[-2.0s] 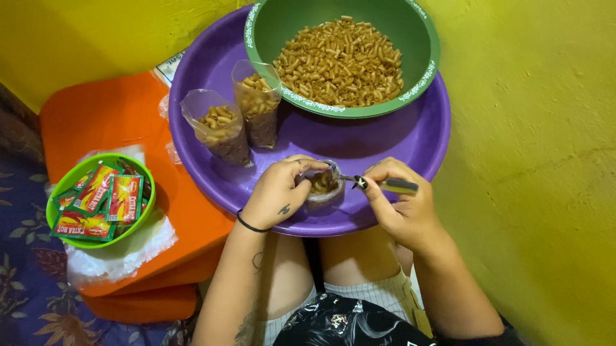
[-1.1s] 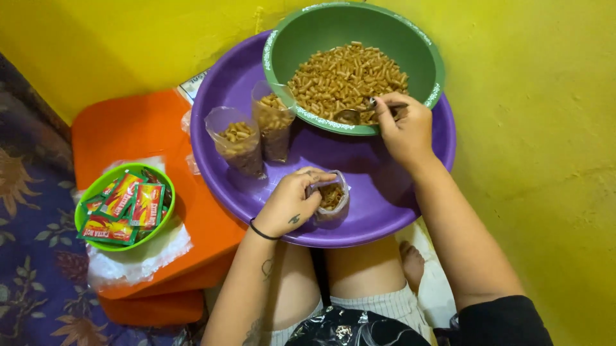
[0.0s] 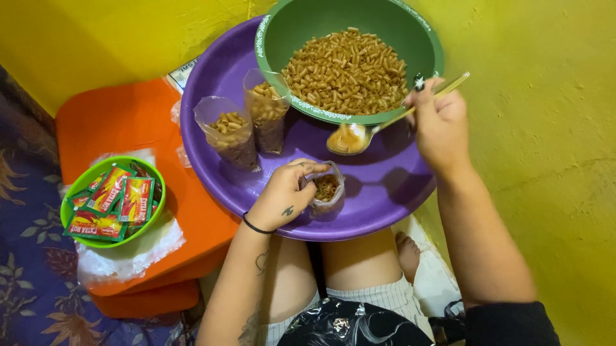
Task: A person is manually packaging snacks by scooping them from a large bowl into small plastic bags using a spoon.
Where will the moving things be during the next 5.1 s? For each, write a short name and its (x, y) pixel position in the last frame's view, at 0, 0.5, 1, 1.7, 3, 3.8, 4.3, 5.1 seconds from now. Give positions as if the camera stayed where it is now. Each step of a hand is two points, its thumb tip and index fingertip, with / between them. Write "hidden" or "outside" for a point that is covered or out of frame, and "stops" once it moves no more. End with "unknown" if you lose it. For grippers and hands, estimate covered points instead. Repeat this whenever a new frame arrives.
metal spoon: (397, 118) (368, 163) (356, 201) (363, 202) (378, 181) (359, 166) stops
red and green hot sauce sachet: (137, 200) (137, 200) (137, 200) (137, 200) (137, 200) (137, 200) (140, 192) (157, 211)
left hand: (309, 188)/(329, 170) (308, 189)/(329, 171) (313, 186)/(326, 180) (307, 184)/(311, 166) (310, 195)/(311, 188) (136, 222)/(109, 228) (130, 212)/(118, 227) (139, 221)/(139, 230)
right hand: (421, 82)/(409, 100) (378, 162)/(377, 163) (361, 202)/(362, 212) (369, 202)/(368, 215) (372, 213)/(373, 188) (202, 239)/(198, 231) (202, 239)/(200, 235) (216, 229)/(205, 216)

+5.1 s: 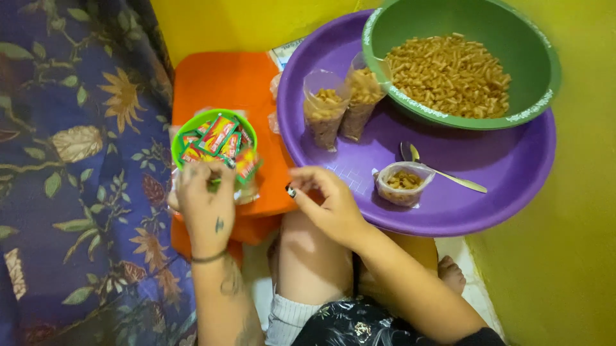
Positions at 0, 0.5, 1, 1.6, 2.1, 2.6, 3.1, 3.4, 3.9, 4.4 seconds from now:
red and green hot sauce sachet: (245, 164) (321, 211) (361, 199) (380, 205) (385, 215) (377, 218) (400, 204) (404, 201) (436, 178) (412, 173)
left hand: (229, 168)/(226, 177) (289, 203)/(285, 210) (351, 204)/(344, 210) (370, 216)/(367, 219) (396, 228)/(390, 215) (384, 215)/(383, 210) (395, 214)/(388, 200) (399, 208)/(393, 197) (389, 175)/(383, 165) (382, 179)/(379, 147)
right hand: (293, 194)/(289, 179) (340, 202)/(339, 191) (364, 205)/(361, 202) (386, 218)/(390, 190) (384, 227)/(389, 219) (384, 236)/(390, 234) (405, 209)/(406, 207) (411, 202)/(409, 202) (457, 179)/(458, 181) (431, 177)/(430, 175)

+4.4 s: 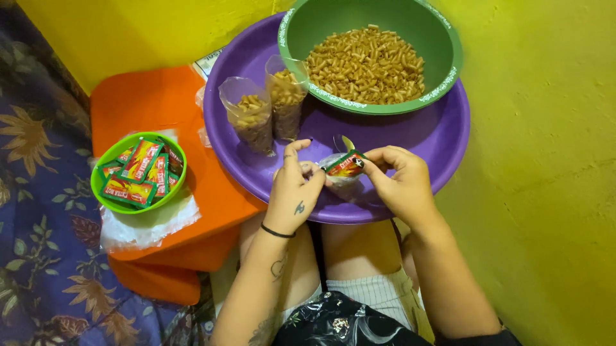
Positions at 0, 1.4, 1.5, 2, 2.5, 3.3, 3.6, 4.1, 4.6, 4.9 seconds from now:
metal spoon: (368, 157) (368, 157) (368, 157) (368, 157) (368, 157) (389, 147) (390, 150) (385, 142) (439, 53) (400, 69)
small clear plastic snack bag: (344, 181) (327, 173) (325, 174) (329, 185) (342, 168) (341, 161) stops
left hand: (319, 177)/(310, 146) (332, 166)/(308, 152) (324, 169)/(309, 154) (312, 184)/(329, 176) (320, 170)/(339, 153) (326, 164)/(344, 147) (322, 158)/(323, 144) (334, 156)/(338, 143) (334, 157)/(340, 148) (327, 159)/(342, 145)
right hand: (363, 165)/(361, 164) (336, 180)/(335, 175) (333, 187)/(331, 181) (346, 185)/(337, 173) (360, 170)/(349, 156) (391, 181)/(400, 171) (388, 172)/(400, 154) (396, 163)/(397, 153) (460, 63)/(458, 62) (412, 81)/(408, 80)

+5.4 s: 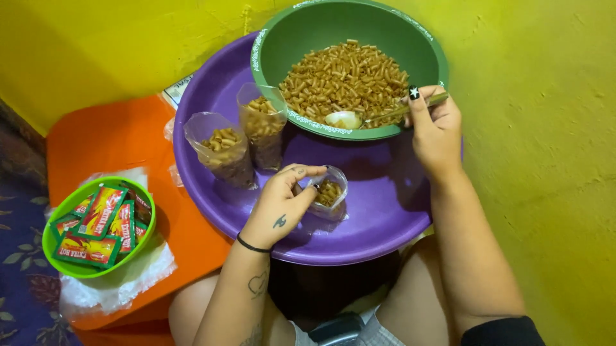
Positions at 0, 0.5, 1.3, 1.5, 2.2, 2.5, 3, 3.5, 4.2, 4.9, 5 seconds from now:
metal spoon: (390, 111) (400, 119) (382, 113) (384, 112) (412, 121) (387, 160) (364, 183) (376, 181) (381, 180) (370, 176) (375, 175)
left hand: (310, 192)/(325, 173) (310, 191)/(325, 173) (308, 193)/(326, 164) (307, 194)/(322, 166) (309, 192)/(322, 168) (307, 192)/(319, 166) (304, 187)/(317, 160) (334, 205)/(326, 184) (335, 214)/(321, 208) (326, 210)/(319, 206) (333, 222)/(321, 206)
right hand: (414, 92)/(407, 102) (440, 89)/(431, 101) (398, 106)/(394, 107) (408, 100)/(397, 108) (445, 104)/(441, 107) (412, 135)/(404, 145) (377, 183)/(375, 189) (391, 180)/(393, 189) (395, 175)/(400, 190) (380, 168)/(384, 184) (388, 169)/(392, 186)

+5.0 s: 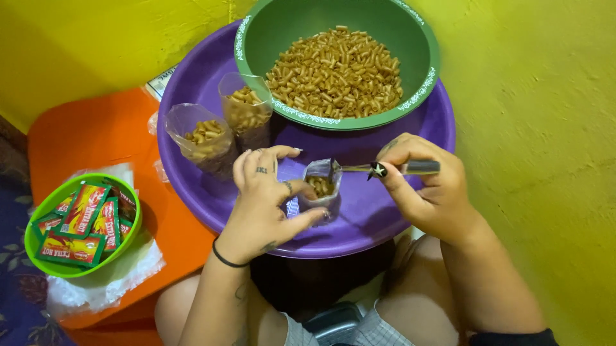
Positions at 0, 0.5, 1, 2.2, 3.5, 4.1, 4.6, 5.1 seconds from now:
metal spoon: (366, 168) (355, 174) (378, 168) (392, 180) (382, 141) (396, 89) (381, 104) (392, 110)
red and green hot sauce sachet: hidden (314, 180) (301, 176) (310, 172) (312, 178) (313, 173) (312, 179) (312, 180)
left hand: (325, 217)/(312, 201) (315, 212)/(310, 205) (294, 190)/(283, 195) (302, 188)/(309, 163) (299, 195)/(311, 155) (323, 198)/(321, 193) (306, 188)/(316, 175) (301, 195)/(317, 165)
right hand: (380, 161)/(384, 179) (361, 176)/(362, 178) (393, 176)/(363, 165) (327, 181)/(320, 171) (366, 135)/(347, 147) (407, 87)/(411, 83) (401, 82)/(395, 95) (428, 79)/(416, 97)

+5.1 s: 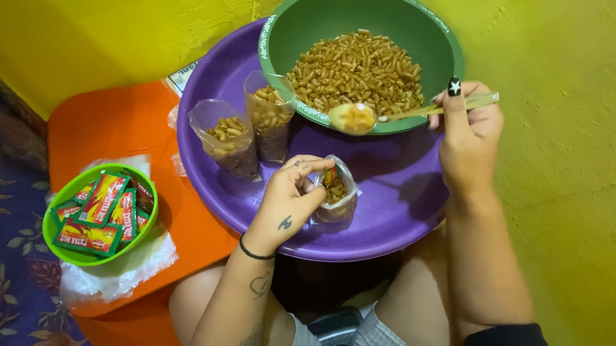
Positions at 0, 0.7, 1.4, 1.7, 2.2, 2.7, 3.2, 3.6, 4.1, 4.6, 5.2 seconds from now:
metal spoon: (414, 112) (377, 176) (371, 183) (370, 186) (368, 183) (378, 178) (368, 189) (363, 190) (362, 189) (374, 186) (368, 195)
left hand: (318, 192)/(336, 164) (360, 227)/(301, 144) (340, 227)/(309, 142) (343, 224)/(314, 141) (339, 212)/(318, 144) (339, 215)/(319, 145) (340, 226)/(320, 146) (341, 226)/(319, 148) (334, 230)/(319, 149) (339, 211)/(317, 145) (340, 217)/(322, 147)
right hand: (454, 83)/(440, 101) (392, 185)/(388, 178) (384, 193)/(379, 186) (380, 193)/(379, 188) (381, 190)/(381, 185) (396, 184)/(394, 182) (374, 194)/(374, 186) (370, 195)/(368, 189) (370, 196)/(366, 191) (381, 197)/(381, 191) (373, 198)/(374, 190)

